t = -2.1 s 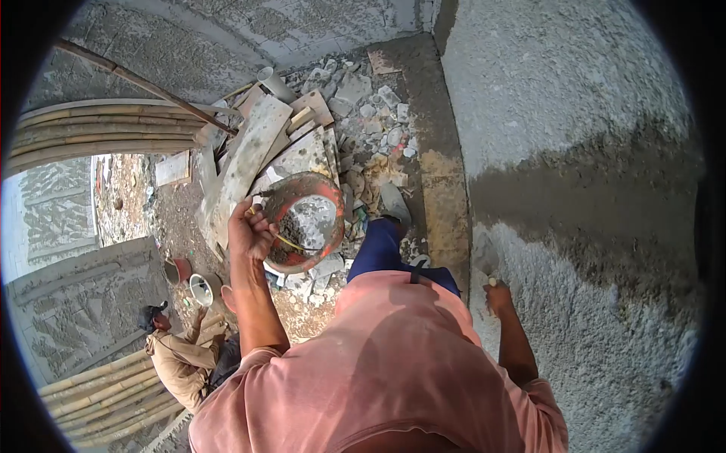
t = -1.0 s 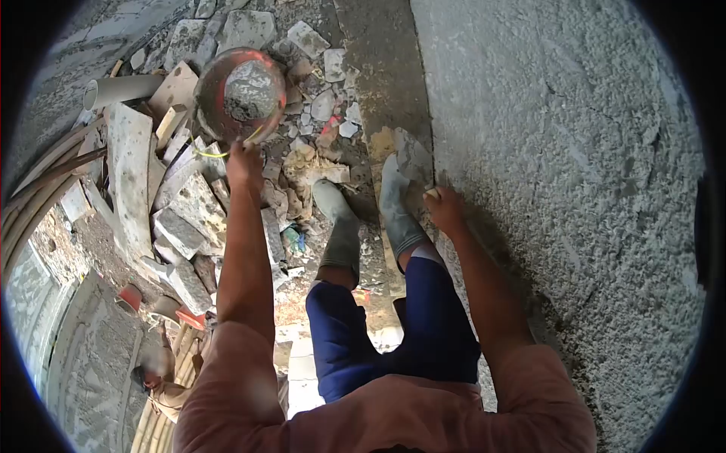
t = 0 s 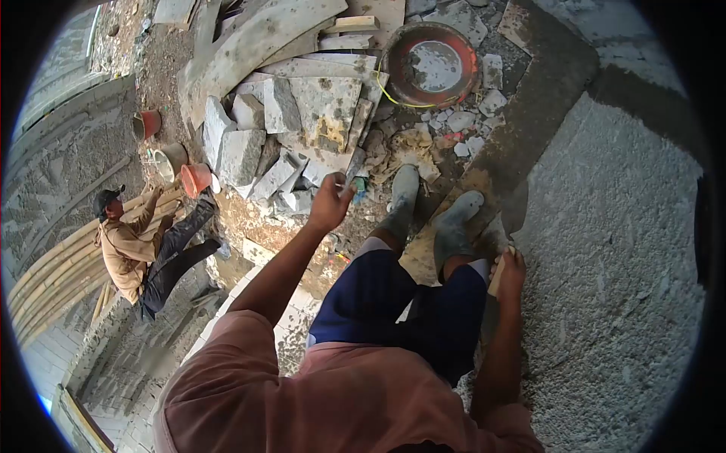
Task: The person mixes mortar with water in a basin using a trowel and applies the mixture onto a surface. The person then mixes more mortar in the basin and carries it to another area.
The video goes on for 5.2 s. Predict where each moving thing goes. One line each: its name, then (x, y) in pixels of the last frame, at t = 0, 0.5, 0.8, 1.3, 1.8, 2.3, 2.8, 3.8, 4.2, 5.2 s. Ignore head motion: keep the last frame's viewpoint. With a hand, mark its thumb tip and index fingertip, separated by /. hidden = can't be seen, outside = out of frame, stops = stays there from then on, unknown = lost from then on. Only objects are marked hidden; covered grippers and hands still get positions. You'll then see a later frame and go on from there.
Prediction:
steel trowel with wooden handle: (510, 236) (486, 226) (475, 219) (505, 181) (513, 144) (515, 145) (516, 146) (504, 86) (498, 150) (512, 142)
left hand: (354, 193)/(344, 186) (294, 101)/(273, 97) (295, 100)/(274, 96) (291, 101)/(271, 97) (290, 105)/(272, 98) (288, 104)/(269, 96) (278, 94)/(261, 87) stops
right hand: (506, 246)/(504, 249) (483, 235)/(480, 239) (471, 224)/(472, 225) (503, 183)/(504, 187) (506, 148)/(516, 147) (485, 212)/(485, 211) (514, 148)/(516, 154) (503, 107)/(513, 104) (498, 157)/(498, 159) (509, 155)/(514, 156)

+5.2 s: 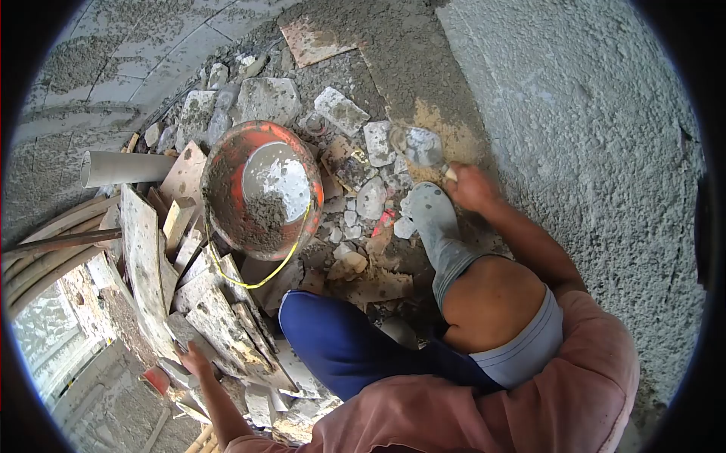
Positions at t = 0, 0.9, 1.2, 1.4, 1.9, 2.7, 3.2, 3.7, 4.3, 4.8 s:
steel trowel with wooden handle: (437, 162) (426, 90) (404, 87) (345, 98) (449, 96) (351, 110) (405, 124) (396, 96) (422, 80) (417, 62)
right hand: (450, 180)/(457, 173) (426, 95)/(434, 95) (411, 105)/(418, 100) (386, 127)/(387, 114) (449, 104)/(454, 110) (388, 138)/(393, 124) (410, 131)/(418, 137) (401, 94)/(403, 106) (420, 72)/(416, 83) (414, 56)/(406, 65)

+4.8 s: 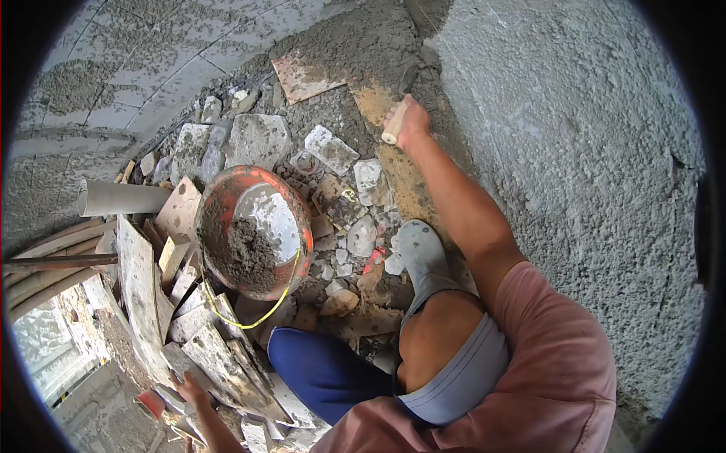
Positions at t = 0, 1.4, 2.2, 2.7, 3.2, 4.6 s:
steel trowel with wooden handle: (405, 100) (415, 114) (265, 183) (436, 194) (437, 110) (234, 254)
right hand: (402, 93)/(394, 103) (418, 138)/(430, 130) (317, 195)/(306, 174) (440, 206)/(442, 208) (435, 115)/(443, 119) (241, 251)/(241, 241)

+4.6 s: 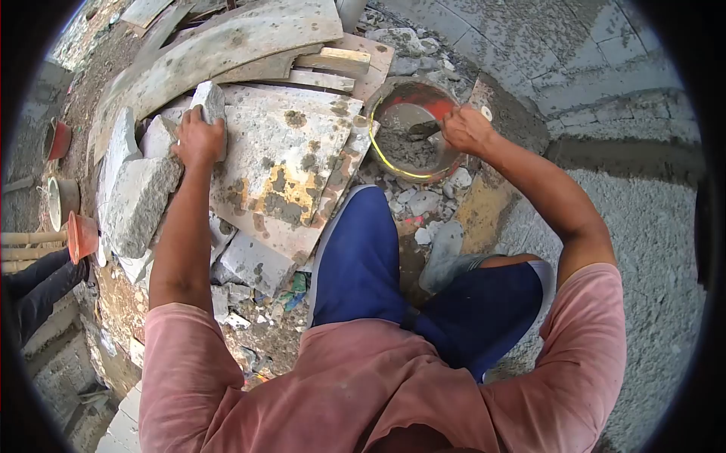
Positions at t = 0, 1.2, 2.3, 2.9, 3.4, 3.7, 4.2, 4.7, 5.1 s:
steel trowel with wooden handle: (438, 126) (432, 132) (424, 140) (419, 110) (433, 105) (413, 138) (437, 142) (512, 146) (496, 128)
right hand: (452, 132)/(455, 129) (442, 132)/(449, 128) (440, 129)/(445, 132) (437, 119)/(438, 115) (443, 114)/(447, 113) (423, 144)/(429, 142) (450, 148)/(459, 148) (510, 151)/(506, 155) (491, 133)/(489, 137)

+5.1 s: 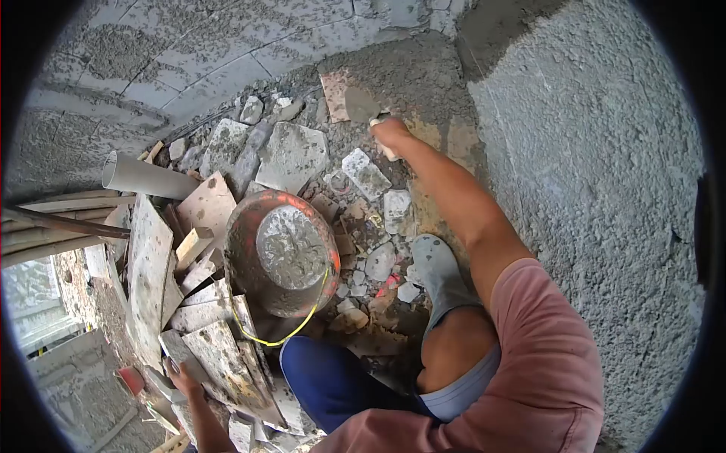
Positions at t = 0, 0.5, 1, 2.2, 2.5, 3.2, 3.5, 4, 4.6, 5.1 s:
steel trowel with wooden handle: (372, 117) (402, 95) (334, 149) (434, 104) (433, 93) (444, 90) (446, 93) (418, 122) (282, 216) (380, 161)
right hand: (371, 129)/(377, 132) (400, 109)/(412, 103) (371, 184)/(371, 162) (431, 109)/(436, 115) (430, 96)/(435, 104) (438, 94)/(448, 99) (441, 99)/(449, 99) (429, 149)/(433, 131) (333, 232)/(320, 212) (388, 171)/(389, 173)

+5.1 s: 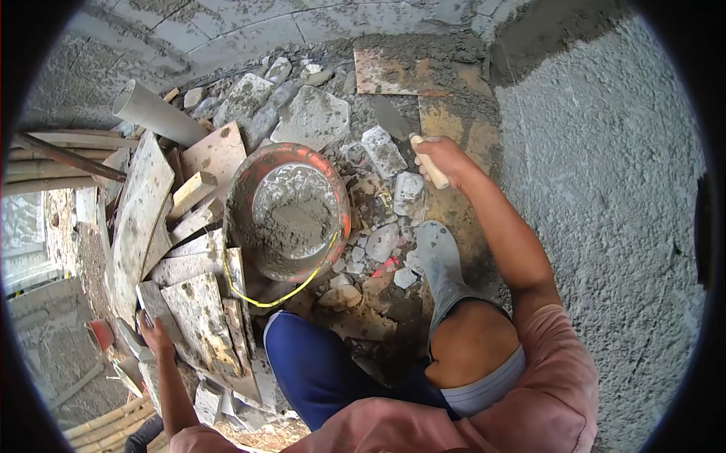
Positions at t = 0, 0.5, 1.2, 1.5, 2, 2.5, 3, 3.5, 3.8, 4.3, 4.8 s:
steel trowel with wooden handle: (408, 136) (359, 63) (433, 78) (447, 70) (421, 83) (313, 163) (464, 121) (470, 71) (471, 72) (439, 88) (321, 171)
right hand: (415, 146)/(414, 150) (359, 64)/(362, 68) (430, 83)/(430, 90) (445, 74)/(451, 78) (427, 105)/(432, 95) (367, 191)/(360, 164) (466, 135)/(466, 140) (466, 73)/(467, 79) (465, 73)/(470, 78) (443, 119)/(448, 109) (370, 199)/(360, 175)

